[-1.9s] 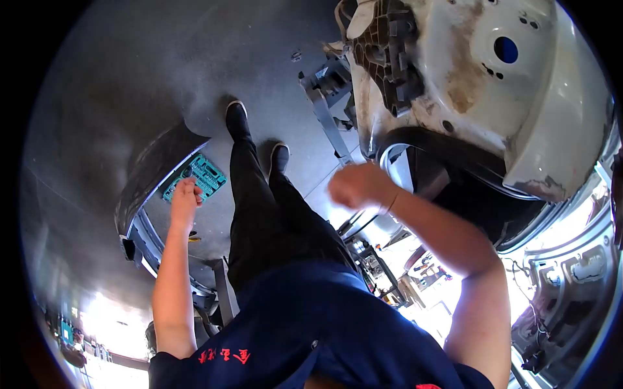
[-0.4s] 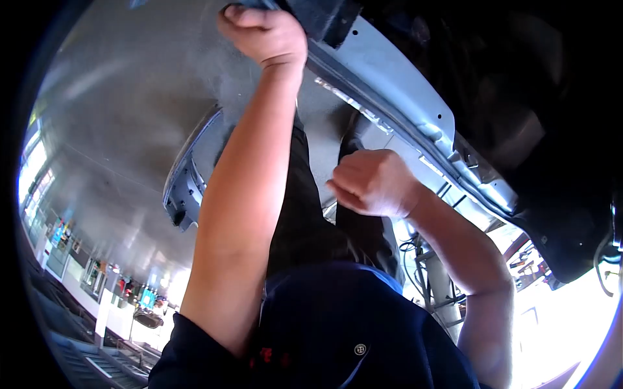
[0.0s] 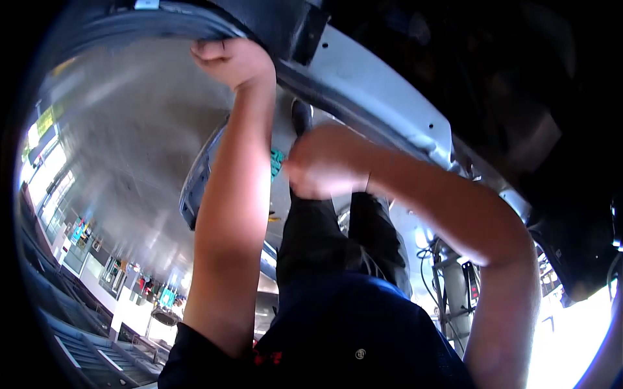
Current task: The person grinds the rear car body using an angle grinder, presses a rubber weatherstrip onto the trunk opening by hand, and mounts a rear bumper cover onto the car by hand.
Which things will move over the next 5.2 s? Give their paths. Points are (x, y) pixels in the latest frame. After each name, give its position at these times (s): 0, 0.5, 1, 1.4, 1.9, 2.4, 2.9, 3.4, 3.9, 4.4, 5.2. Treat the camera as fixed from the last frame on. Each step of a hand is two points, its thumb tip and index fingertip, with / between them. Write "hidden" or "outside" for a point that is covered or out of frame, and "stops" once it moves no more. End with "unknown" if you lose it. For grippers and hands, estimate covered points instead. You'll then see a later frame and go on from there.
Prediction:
left hand: (199, 45)/(203, 35) (210, 39)/(219, 24) (200, 67)/(206, 53) (374, 63)/(381, 42) (373, 64)/(383, 50) (374, 66)/(382, 53) (368, 62)/(374, 50) (429, 125)/(443, 103) (488, 193)/(491, 179) (486, 182)/(481, 165) (486, 178)/(481, 162)
right hand: (299, 176)/(303, 169) (274, 183)/(283, 170) (269, 174)/(278, 162) (303, 231)/(309, 218) (334, 217)/(344, 207) (390, 232)/(400, 227) (458, 246)/(454, 245) (480, 252)/(473, 248) (505, 277)/(502, 269) (515, 263)/(517, 251) (509, 263)/(506, 255)

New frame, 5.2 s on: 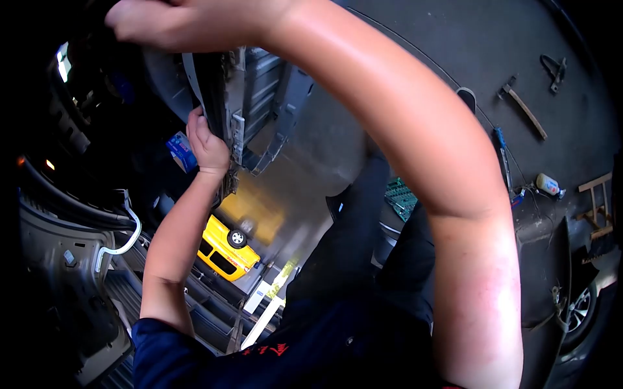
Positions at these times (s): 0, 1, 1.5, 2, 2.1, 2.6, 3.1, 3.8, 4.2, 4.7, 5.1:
left hand: (199, 118)/(207, 109) (214, 35)/(178, 16) (237, 45)/(219, 32) (236, 46)/(193, 16) (244, 49)/(213, 21) (237, 49)/(180, 19) (224, 41)/(166, 18) (212, 42)/(157, 18) (216, 47)/(160, 21) (217, 47)/(163, 24) (186, 96)/(153, 67)
right hand: (136, 8)/(164, 15) outside/(370, 9) (85, 93)/(107, 68) (118, 32)/(149, 13) (100, 42)/(126, 22) unknown

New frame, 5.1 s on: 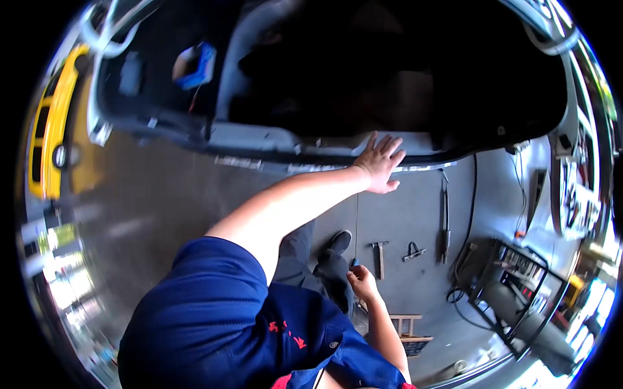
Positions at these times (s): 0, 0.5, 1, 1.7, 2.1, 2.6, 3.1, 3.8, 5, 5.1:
left hand: (395, 180)/(401, 150) (224, 302)/(221, 301) (199, 273)/(203, 272) (160, 254)/(165, 255) (127, 255)/(132, 255) (169, 293)/(174, 291) (155, 285)/(158, 278) (168, 326)/(168, 322) (213, 368)/(213, 365) (212, 366)/(211, 362)
right hand: (349, 273)/(351, 270) (378, 267)/(376, 271) (221, 205)/(228, 200) (127, 185)/(131, 182) (124, 178)/(126, 177) (109, 205)/(108, 204) (124, 304)/(125, 303) outside outside outside

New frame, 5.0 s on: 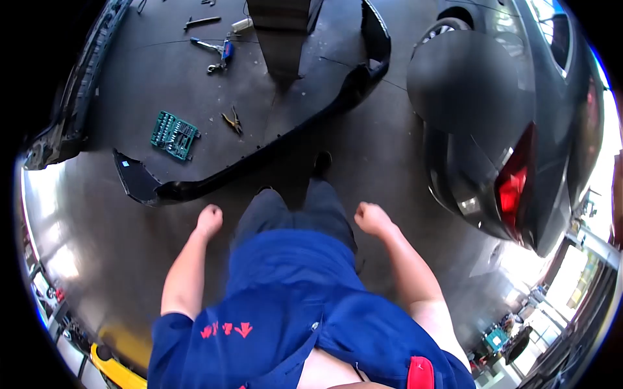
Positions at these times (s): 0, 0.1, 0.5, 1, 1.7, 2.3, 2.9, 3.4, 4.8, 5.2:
black rear bumper cover: (277, 149) (277, 149) (277, 149) (269, 159) (283, 177) (274, 231) (263, 278) (245, 292) (152, 182) (141, 152)
left hand: (219, 211)/(220, 212) (225, 217)/(226, 218) (244, 170)/(243, 169) (203, 189)/(201, 182) (192, 211)/(188, 207) (196, 279)/(191, 275) (205, 335)/(198, 330) (196, 333)/(191, 329) (125, 270)/(121, 268) (103, 233)/(99, 230)
right hand: (358, 216)/(360, 214) (363, 217)/(362, 216) (361, 122)/(359, 119) (364, 73)/(363, 67) (374, 77)/(374, 73) (383, 161)/(381, 160) (348, 252)/(345, 250) (295, 273)/(293, 271) (138, 57)/(136, 59) (141, 22)/(139, 22)

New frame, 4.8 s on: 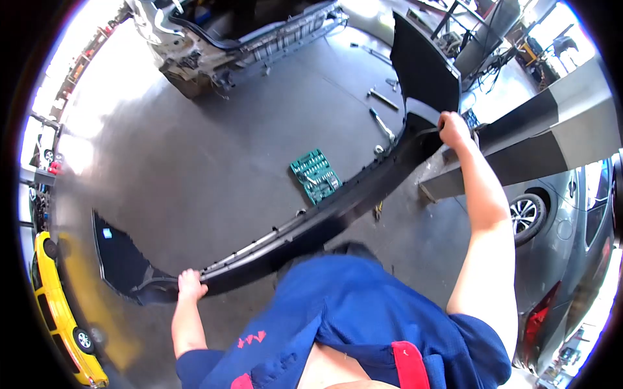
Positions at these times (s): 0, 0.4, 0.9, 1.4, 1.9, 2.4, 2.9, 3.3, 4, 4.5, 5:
black rear bumper cover: (313, 226) (316, 160) (349, 67) (346, 40) (337, 25) (327, 27) (313, 34) (313, 32) (313, 21) (317, 16) (315, 14)
left hand: (204, 288)/(197, 280) (202, 226)/(197, 217) (233, 129)/(227, 123) (255, 88)/(251, 84) (255, 69)/(252, 66) (280, 57)/(274, 55) (264, 63)/(261, 63) (262, 59)/(259, 59) (255, 53)/(251, 52) stops
right hand: (445, 129)/(441, 127) (433, 87)/(430, 86) (426, 32)/(423, 32) (411, 13)/(408, 13) outside outside outside outside outside outside outside

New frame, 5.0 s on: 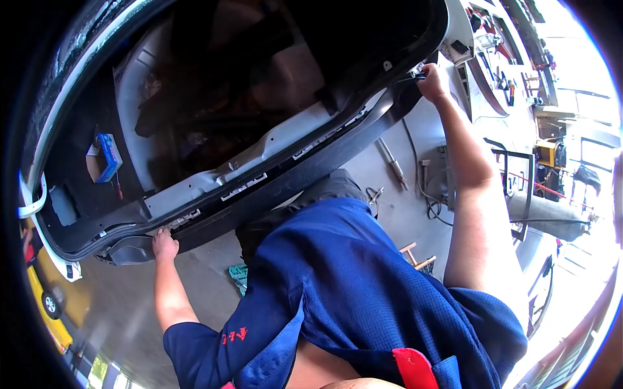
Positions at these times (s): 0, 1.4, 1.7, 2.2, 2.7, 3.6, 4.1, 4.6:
black rear bumper cover: (277, 189) (242, 202) (241, 202) (229, 208) (210, 223) (162, 266) (174, 250) (163, 263)
left hand: (173, 242)/(167, 233) (173, 239)/(165, 229) (183, 237)/(175, 223) (182, 234)/(175, 226) (181, 236)/(172, 228) (172, 231)/(174, 229) (205, 193)/(206, 189) (192, 216)/(194, 213)
right hand: (419, 80)/(424, 72) (342, 140)/(338, 132) (288, 179)/(279, 168) (284, 171)/(280, 169) (283, 174)/(279, 167) (122, 278)/(113, 272) (111, 279)/(100, 272) (105, 280)/(103, 272)

